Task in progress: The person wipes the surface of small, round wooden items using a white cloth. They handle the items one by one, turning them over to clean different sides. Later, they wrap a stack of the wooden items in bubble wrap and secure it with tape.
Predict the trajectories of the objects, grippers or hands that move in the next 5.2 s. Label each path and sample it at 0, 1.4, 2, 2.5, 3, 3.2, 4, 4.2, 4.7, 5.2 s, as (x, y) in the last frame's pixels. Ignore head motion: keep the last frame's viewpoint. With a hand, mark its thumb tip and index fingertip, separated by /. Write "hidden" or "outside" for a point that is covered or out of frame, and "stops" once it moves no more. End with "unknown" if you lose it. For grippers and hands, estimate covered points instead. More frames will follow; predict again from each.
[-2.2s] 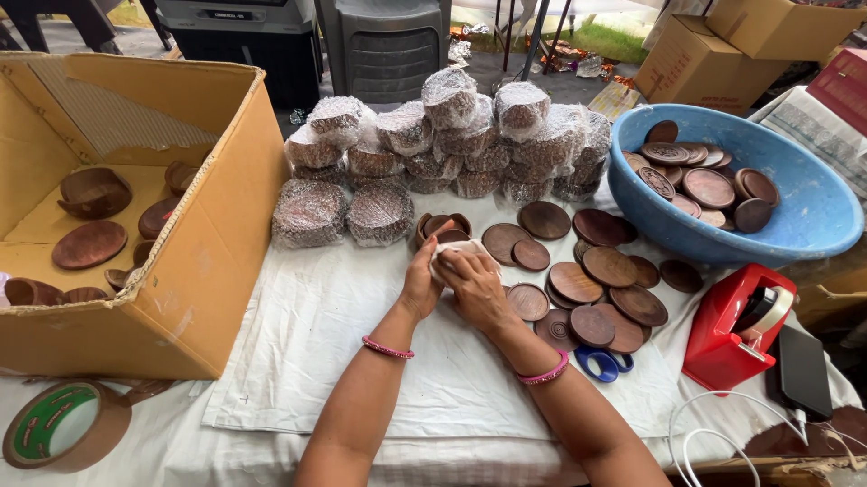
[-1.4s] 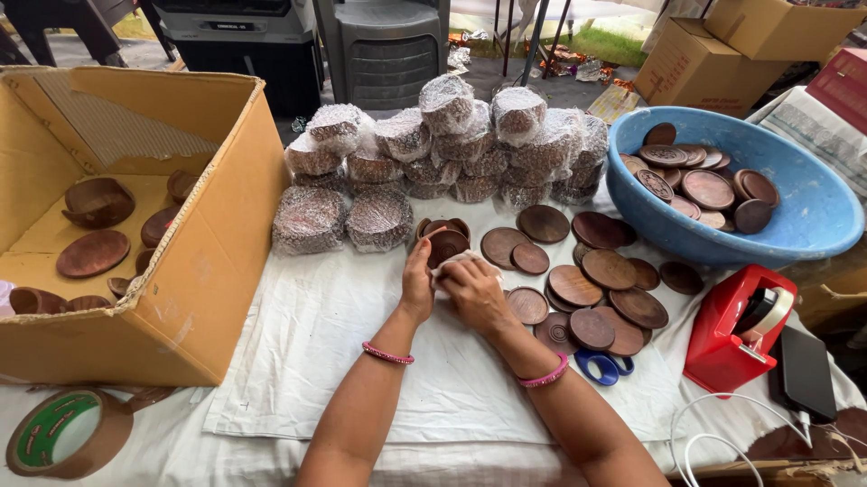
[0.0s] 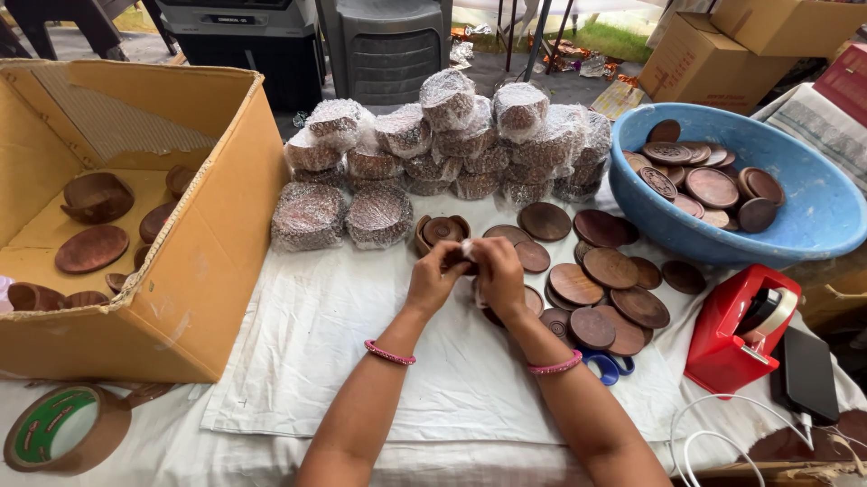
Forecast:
white wiping cloth: (473, 258) (477, 270) (477, 272) (477, 274) (478, 273) (460, 263) (475, 278) (463, 265) (467, 266) (474, 275)
right hand: (479, 255)/(475, 240) (474, 255)/(474, 244) (474, 256)/(473, 245) (473, 256)/(474, 245) (474, 257)/(476, 246) (467, 269)/(460, 251) (476, 257)/(475, 245) (466, 260)/(464, 248) (468, 259)/(466, 246) (469, 256)/(471, 245)

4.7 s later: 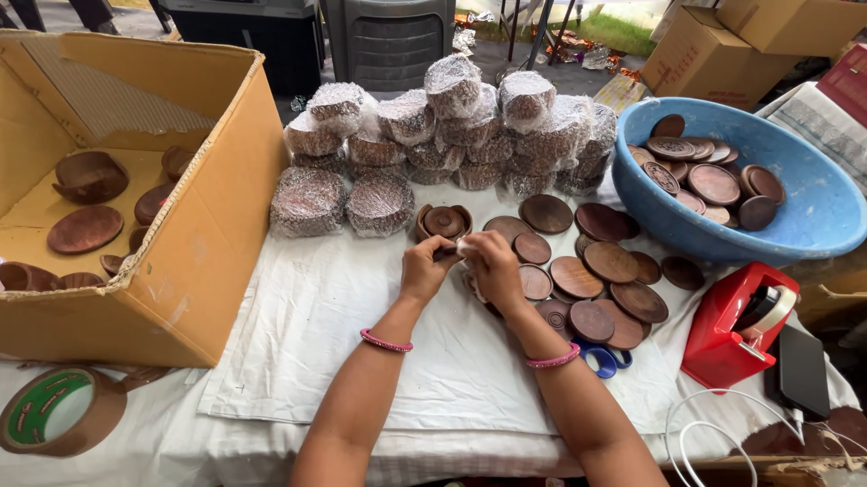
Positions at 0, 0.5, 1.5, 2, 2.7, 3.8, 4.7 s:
white wiping cloth: (467, 258) (474, 267) (472, 270) (473, 270) (478, 238) (465, 233) (471, 237)
left hand: (463, 255)/(455, 246) (464, 253)/(459, 245) (464, 252)/(456, 243) (461, 242)/(451, 239) (427, 228)/(446, 223) (447, 239)/(457, 224) (439, 231)/(458, 230)
right hand: (468, 251)/(466, 238) (469, 248)/(472, 237) (472, 248)/(473, 235) (472, 241)/(472, 234) (460, 258)/(457, 244) (467, 248)/(472, 222) (452, 268)/(447, 239)

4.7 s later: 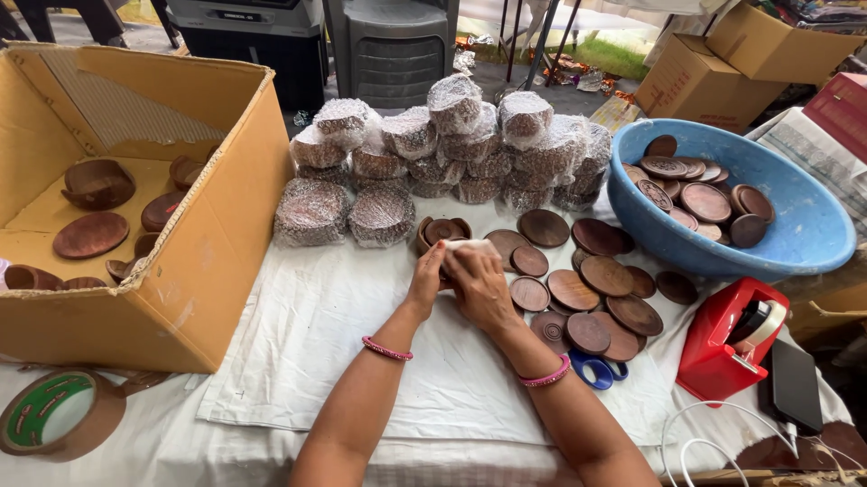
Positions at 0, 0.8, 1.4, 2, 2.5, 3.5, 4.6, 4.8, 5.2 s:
white wiping cloth: (471, 249) (480, 247) (478, 245) (469, 262) (451, 279) (462, 253) (472, 255) stops
left hand: (440, 244)/(458, 243) (439, 244)/(455, 242) (442, 244)/(461, 243) (432, 239)/(448, 236) (411, 234)/(448, 224) (426, 239)/(460, 229) (426, 239)/(463, 232) (435, 241)/(466, 234) (436, 244)/(448, 230)
right hand: (452, 280)/(448, 251) (466, 270)/(461, 244) (463, 271)/(455, 245) (482, 254)/(486, 232) (465, 282)/(446, 266) (454, 283)/(441, 262) (467, 266)/(465, 244) (467, 269)/(464, 246) (475, 266)/(476, 243)

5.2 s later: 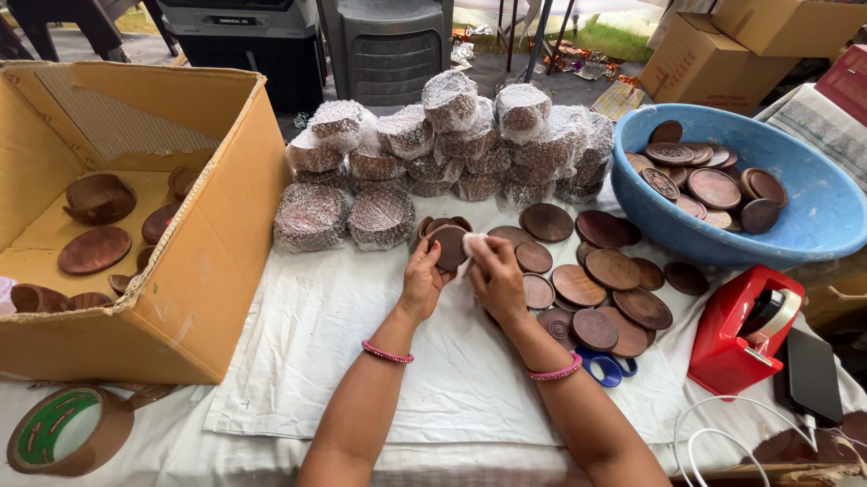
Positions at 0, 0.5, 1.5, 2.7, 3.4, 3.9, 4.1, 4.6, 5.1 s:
round dark wooden coaster: (447, 248) (469, 248) (446, 241) stops
white wiping cloth: (473, 249) (475, 274) (516, 252) stops
wooden holder with stacked coasters: (443, 229) (443, 229) (443, 229) (450, 249) (447, 247) (460, 270) stops
bubble wrap sheet: hidden hidden hidden outside outside (853, 473) (832, 447) (781, 392) (613, 322)
left hand: (434, 242)/(446, 228) (456, 250)/(453, 228) (441, 240)/(434, 218) (451, 273)/(441, 254) (453, 255)/(438, 254) (577, 304)/(575, 280) (742, 425)/(753, 345) (724, 350)/(720, 337) (587, 272)/(581, 266)
right hand: (473, 263)/(473, 240) (474, 265)/(475, 244) (464, 254)/(457, 237) outside unknown

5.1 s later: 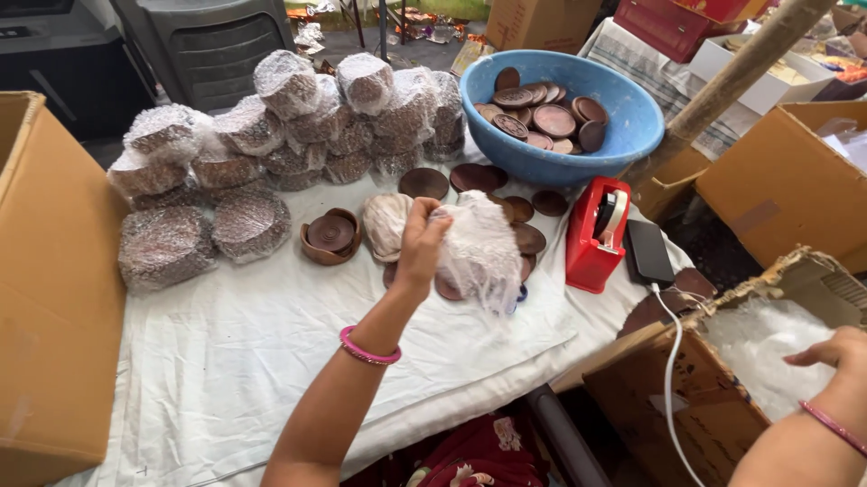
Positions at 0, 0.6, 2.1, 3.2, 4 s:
wooden holder with stacked coasters: (331, 238) (331, 238) (331, 238) (331, 238) (328, 266)
bubble wrap sheet: (478, 253) (417, 239) (317, 233) (354, 261) (344, 277)
left hand: (451, 217)/(445, 212) (372, 231)/(368, 192) (291, 199)/(291, 192) (290, 267)/(295, 236) (348, 299)/(333, 224)
right hand: (816, 299)/(849, 288) (460, 234)/(454, 181) (340, 215)/(331, 189) (392, 218)/(391, 189) (354, 305)/(340, 232)

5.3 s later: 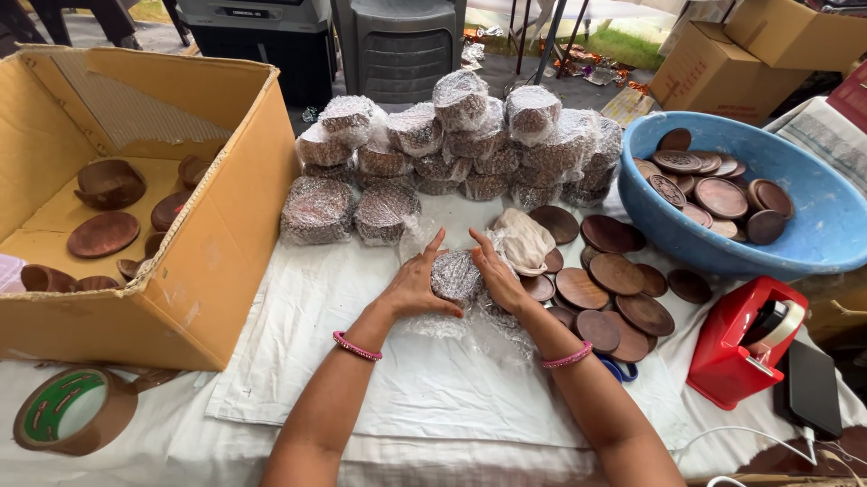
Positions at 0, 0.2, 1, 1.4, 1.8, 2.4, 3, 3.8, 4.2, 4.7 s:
wooden holder with stacked coasters: (455, 276) (456, 276) (466, 253) (464, 237) (453, 289) (452, 288) (452, 288) (440, 288) stops
bubble wrap sheet: (462, 288) (463, 288) (467, 253) (468, 253) (462, 294) (465, 286) (471, 284) (465, 283) (455, 277) (457, 273)
left hand: (462, 318)/(442, 226) (459, 318)/(443, 229) (470, 295)/(436, 214) (464, 257)/(430, 206) (454, 275)/(421, 266) (413, 276)/(424, 258) (464, 261)/(456, 256) (462, 281)/(475, 275) (457, 260)/(471, 256) (467, 271)/(441, 220)
right hand: (479, 251)/(473, 228) (481, 251)/(478, 237) (474, 279)/(499, 257) (477, 252)/(504, 229) (458, 279)/(480, 264) (508, 237)/(513, 219) (465, 309)/(466, 260) (473, 361)/(490, 331) (493, 282)/(486, 277) (445, 240)/(445, 226)

